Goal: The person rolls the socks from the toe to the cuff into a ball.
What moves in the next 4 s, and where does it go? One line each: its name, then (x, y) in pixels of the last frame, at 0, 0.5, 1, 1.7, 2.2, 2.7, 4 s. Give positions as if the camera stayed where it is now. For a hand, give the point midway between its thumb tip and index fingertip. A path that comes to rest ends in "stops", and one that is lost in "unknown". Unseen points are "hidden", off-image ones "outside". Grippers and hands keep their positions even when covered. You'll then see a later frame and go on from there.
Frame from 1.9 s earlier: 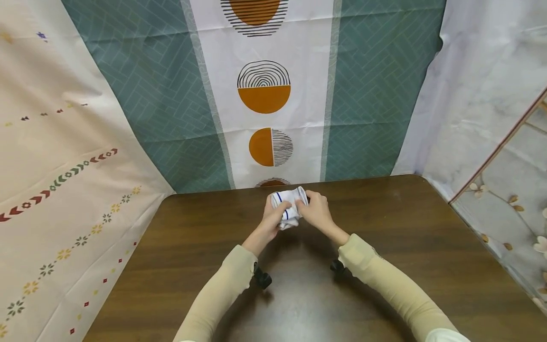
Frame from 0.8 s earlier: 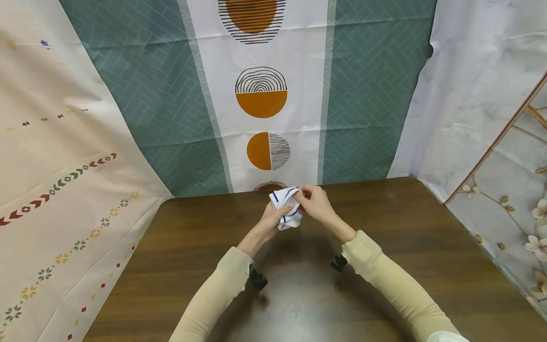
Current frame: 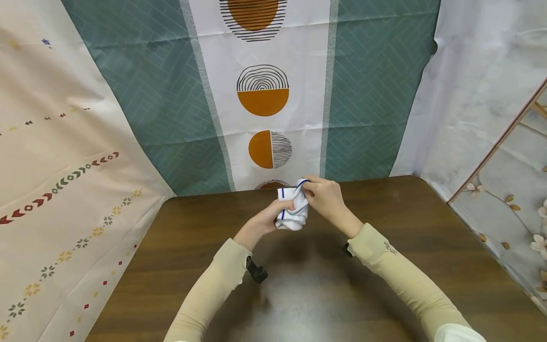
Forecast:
white socks with blue stripes: (292, 207) (285, 221) (298, 213) (289, 209) (285, 211) (271, 185) (281, 196)
left hand: (293, 210) (289, 223) (297, 209) (287, 206) (284, 204) (273, 188) (279, 188)
right hand: (303, 190) (299, 203) (304, 196) (297, 194) (285, 189) (289, 205) (294, 192)

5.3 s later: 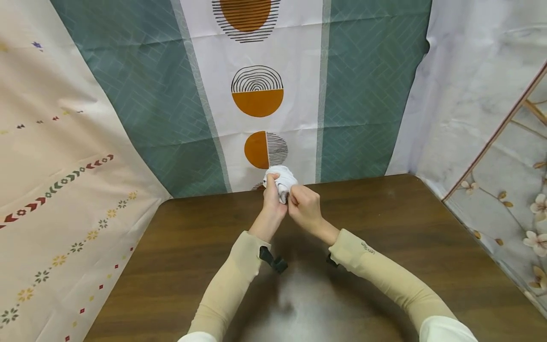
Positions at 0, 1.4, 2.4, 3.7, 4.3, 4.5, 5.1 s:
white socks with blue stripes: (281, 182) (277, 189) (275, 185) (278, 189) (274, 184) (272, 183) (280, 202)
left hand: (277, 174) (269, 178) (272, 183) (277, 179) (269, 179) (266, 177) (280, 203)

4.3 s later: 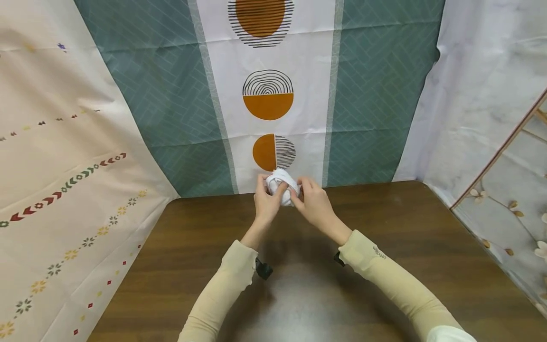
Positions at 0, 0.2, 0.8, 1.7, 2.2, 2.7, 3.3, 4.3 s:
white socks with blue stripes: (283, 186) (281, 184) (288, 204) (288, 219) (289, 217) (297, 214) (292, 215) (294, 204)
left hand: (278, 180) (275, 179) (288, 205) (295, 214) (298, 207) (302, 202) (297, 202) (292, 189)
right hand: (293, 190) (296, 192) (299, 195) (301, 216) (301, 212) (308, 205) (300, 203) (296, 204)

